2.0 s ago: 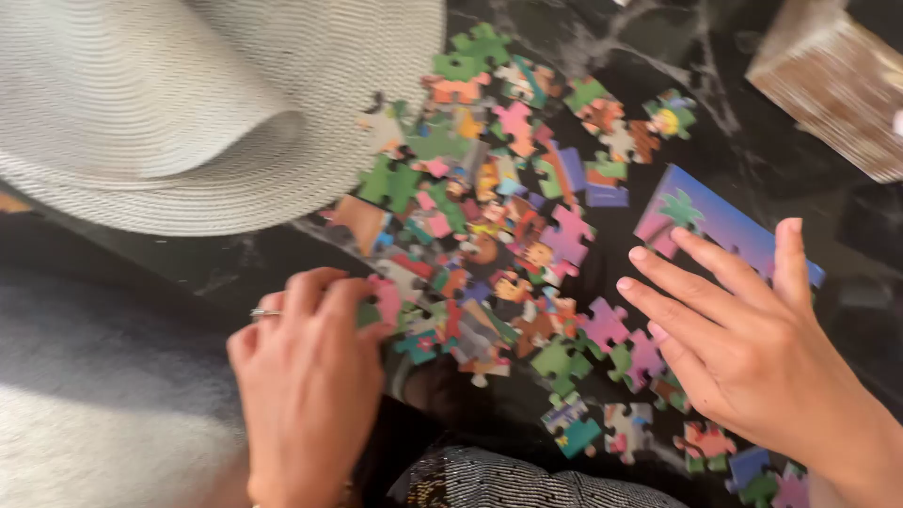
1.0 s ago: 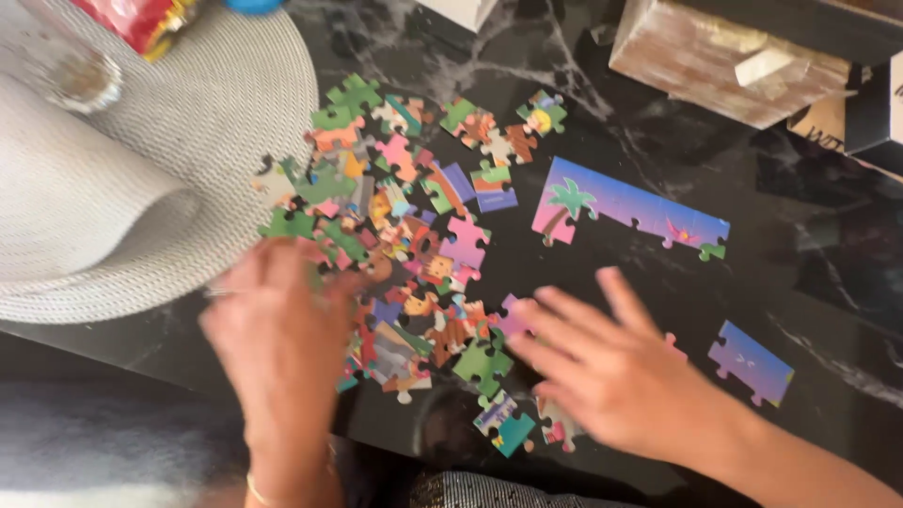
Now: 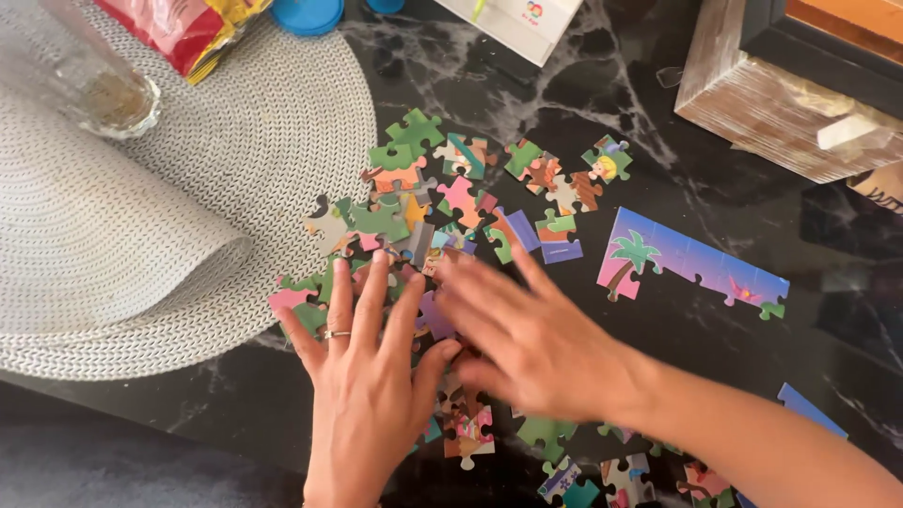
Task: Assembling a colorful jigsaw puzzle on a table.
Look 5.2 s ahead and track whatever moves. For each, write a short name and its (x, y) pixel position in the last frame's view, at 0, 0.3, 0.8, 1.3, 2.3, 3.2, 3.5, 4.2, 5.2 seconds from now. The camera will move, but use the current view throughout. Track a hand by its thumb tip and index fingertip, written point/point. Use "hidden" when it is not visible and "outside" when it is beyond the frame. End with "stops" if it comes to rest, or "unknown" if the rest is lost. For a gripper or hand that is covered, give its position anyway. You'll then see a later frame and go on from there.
blue and green edge puzzle piece: hidden hidden (523, 315) (523, 315) (527, 306) (772, 314) (765, 322) (760, 315) (769, 324)
pink-purple gradient puzzle piece: (435, 315) hidden hidden hidden (434, 345) stops
green and bright pink puzzle piece: (296, 305) (273, 312) stops
left hand: (448, 341)/(413, 277) (425, 327)/(397, 270) (446, 334)/(436, 285) (460, 339)/(441, 282) (533, 337)/(519, 298) (743, 347)/(775, 337) (736, 331)/(749, 333) (732, 322)/(734, 316) (734, 325)/(739, 315)
right hand: (460, 379)/(448, 300) (440, 361)/(423, 288) (578, 329)/(554, 267) (578, 412)/(556, 364) (651, 467)/(637, 405) (807, 317)/(798, 309) (792, 320)/(790, 316) (789, 318)/(794, 306) (776, 335)/(796, 313)

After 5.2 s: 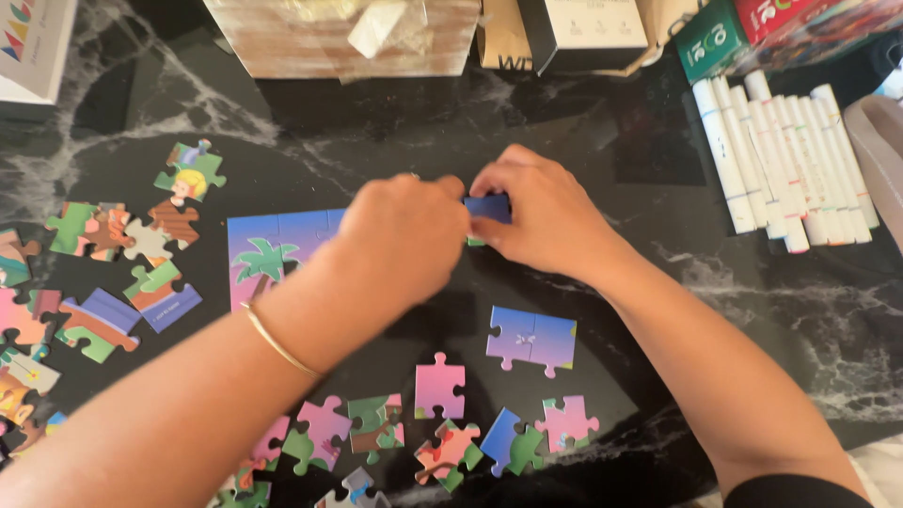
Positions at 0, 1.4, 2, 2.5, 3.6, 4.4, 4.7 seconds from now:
blue and green edge puzzle piece: (487, 212) (442, 300) (453, 287) stops
pink puzzle piece with thin green edge: (271, 440) (271, 440) (271, 440) (271, 440) (236, 395) (196, 414) (201, 414)
pink puzzle piece with green tab: (317, 433) (317, 433) (317, 433) (333, 397) (324, 390) (310, 393) (310, 393)
red, white and blue puzzle piece: (187, 455) (187, 455) (198, 391) (187, 383) hidden hidden (138, 406)
left hand: (432, 241)/(434, 227) outside/(106, 432) (163, 421)/(139, 393) (178, 408)/(137, 363) (214, 442)/(193, 404) (148, 443)/(155, 415) (288, 490)/(289, 447)
right hand: (471, 230)/(480, 196) (458, 343)/(455, 319) (331, 462)/(325, 379) (344, 444)/(334, 376) (338, 420)/(333, 369) (379, 354)/(364, 314) (475, 348)/(465, 314)

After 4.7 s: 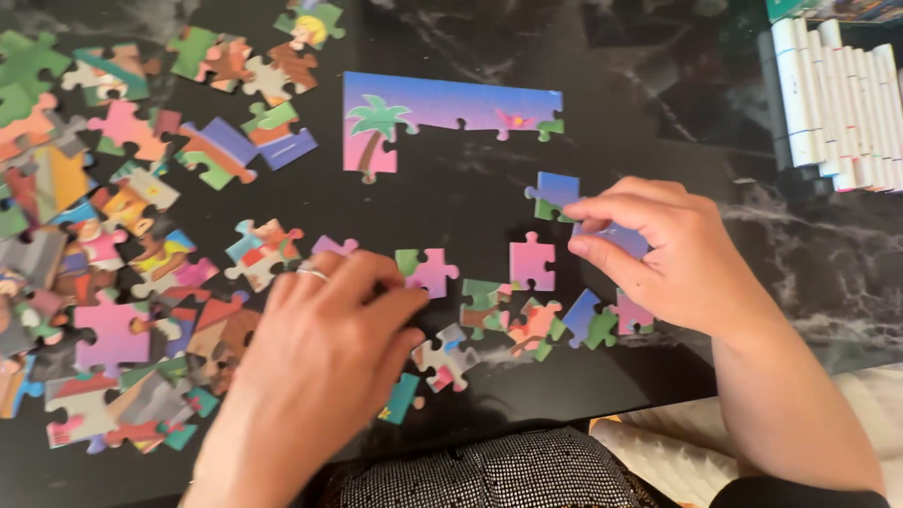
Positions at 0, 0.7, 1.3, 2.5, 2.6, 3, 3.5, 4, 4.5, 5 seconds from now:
green puzzle piece with palm trunk: (484, 305) (490, 304) (404, 201) (384, 206) (379, 202) (384, 215) (384, 203) stops
pink puzzle piece with thin green edge: (333, 251) (333, 251) (333, 251) (333, 251) (333, 251) (333, 251) (333, 251) (333, 251) (363, 283) (504, 283)
left hand: (413, 337)/(418, 301) (482, 326)/(472, 280) (394, 195)/(365, 177) (359, 200)/(350, 183) (348, 186)/(340, 161) (351, 202)/(357, 190) (300, 250)/(343, 237) (357, 285)/(341, 215) (363, 304)/(330, 255) (496, 294)/(475, 266)
right hand: (577, 247)/(574, 215) (622, 279)/(616, 251) (443, 241)/(430, 176) (407, 221)/(393, 184) (418, 206)/(395, 183) (544, 254)/(524, 235) (552, 251)/(528, 236) (564, 265)/(540, 250) (618, 233)/(603, 203) (600, 248)/(590, 223)

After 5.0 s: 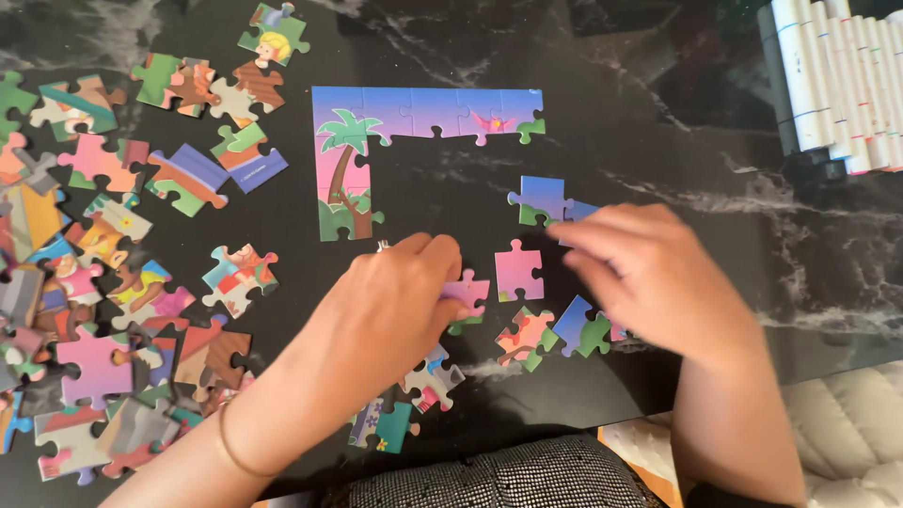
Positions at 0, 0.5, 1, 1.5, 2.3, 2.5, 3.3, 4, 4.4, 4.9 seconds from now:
pink puzzle piece with thin green edge: (466, 298) (455, 293) (496, 307) (474, 310) (349, 314) (354, 320) (373, 339) stops
pink-purple gradient puzzle piece: (95, 364) (95, 364) (95, 364) (95, 364) (95, 364) (95, 364) (118, 343) (213, 323) hidden hidden
gray puzzle piece: (5, 300) (5, 300) (5, 300) (5, 300) (5, 300) (5, 300) (5, 300) (5, 300) (20, 321) (127, 263)
green puzzle piece: hidden hidden hidden hidden hidden hidden hidden outside (34, 365) (41, 364)
left hand: (460, 309)/(435, 282) (408, 279)/(417, 266) (464, 327)/(482, 325) (420, 291)/(430, 294) (4, 380)/outside (52, 388)/outside outside outside outside outside
right hand: (570, 255)/(558, 229) (564, 260)/(540, 240) (526, 298)/(500, 267) (508, 326)/(491, 300) (351, 346)/(341, 312) (251, 347)/(227, 307) (124, 377)/(68, 312) (206, 317)/(234, 299) (97, 390)/outside (201, 366)/(122, 368)

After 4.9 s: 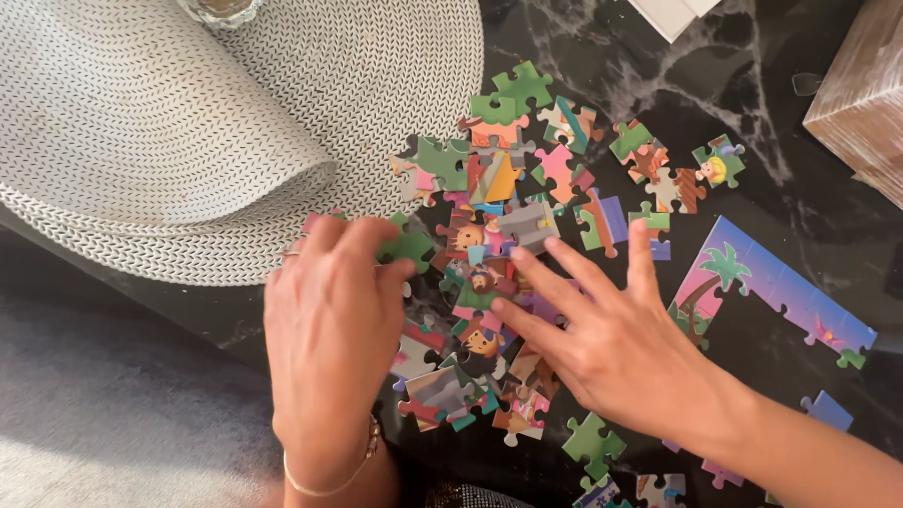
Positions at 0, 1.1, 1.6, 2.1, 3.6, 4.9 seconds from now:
blue and green edge puzzle piece: (828, 412) (828, 412) (828, 412) (828, 412) (828, 412) (807, 421)
pink and green puzzle piece with small face: (477, 288) (814, 423) (749, 389) (737, 380) (731, 392) (829, 390)
gray puzzle piece: (526, 226) (541, 203) stops
green puzzle piece: (406, 244) (390, 212) (390, 212) (390, 212) (390, 212) hidden
left hand: (400, 264)/(387, 237) (722, 397)/(724, 381) (687, 412)/(702, 365) (659, 399)/(653, 362) (677, 396)/(676, 375) (740, 432)/(778, 390)
right hand: (547, 344)/(502, 305) (768, 437)/(793, 371) (733, 396)/(733, 372) (710, 386)/(737, 379) (713, 425)/(722, 378) (807, 485)/(811, 442)

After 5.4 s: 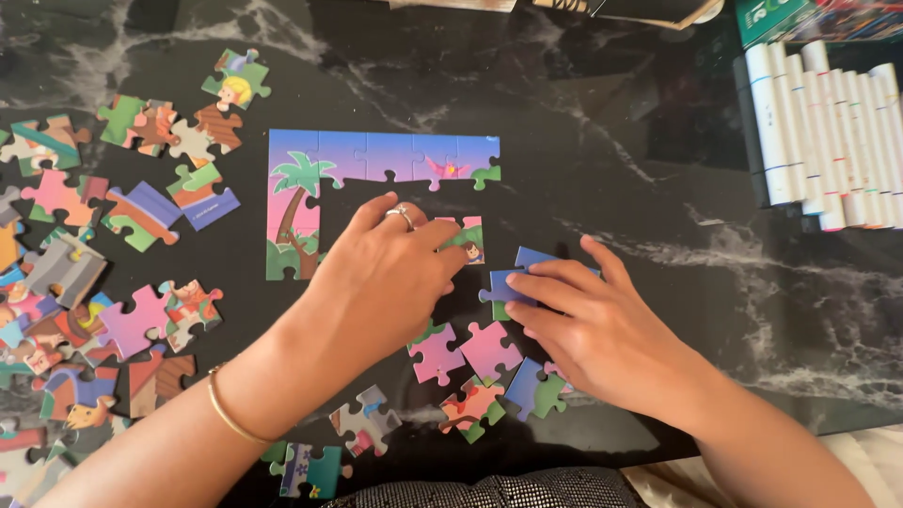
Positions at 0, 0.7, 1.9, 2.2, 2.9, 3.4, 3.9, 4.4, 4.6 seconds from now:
blue and green edge puzzle piece: (505, 292) (526, 290) stops
pink puzzle piece with green tab: (436, 353) (436, 353) (432, 347) (453, 330) (461, 234) (449, 237) (478, 255) stops
pink and green puzzle piece with small face: (463, 240) (448, 245) (448, 245) (448, 245) (447, 275) (446, 277) (440, 296) stops
left hand: (440, 288)/(455, 254) (386, 383)/(405, 355) (412, 367)/(418, 319) (398, 342)/(448, 284) (458, 381)/(449, 300) (441, 370)/(446, 307) (432, 371)/(439, 317) (416, 372)/(437, 327) (419, 374)/(441, 331)
right hand: (544, 341)/(518, 310) (522, 378)/(495, 331) (485, 352)/(497, 338) (482, 345)/(468, 292) (473, 239)/(469, 193) (463, 230)/(459, 209) (493, 249)/(492, 223) (576, 346)/(573, 316) (595, 383)/(595, 334)

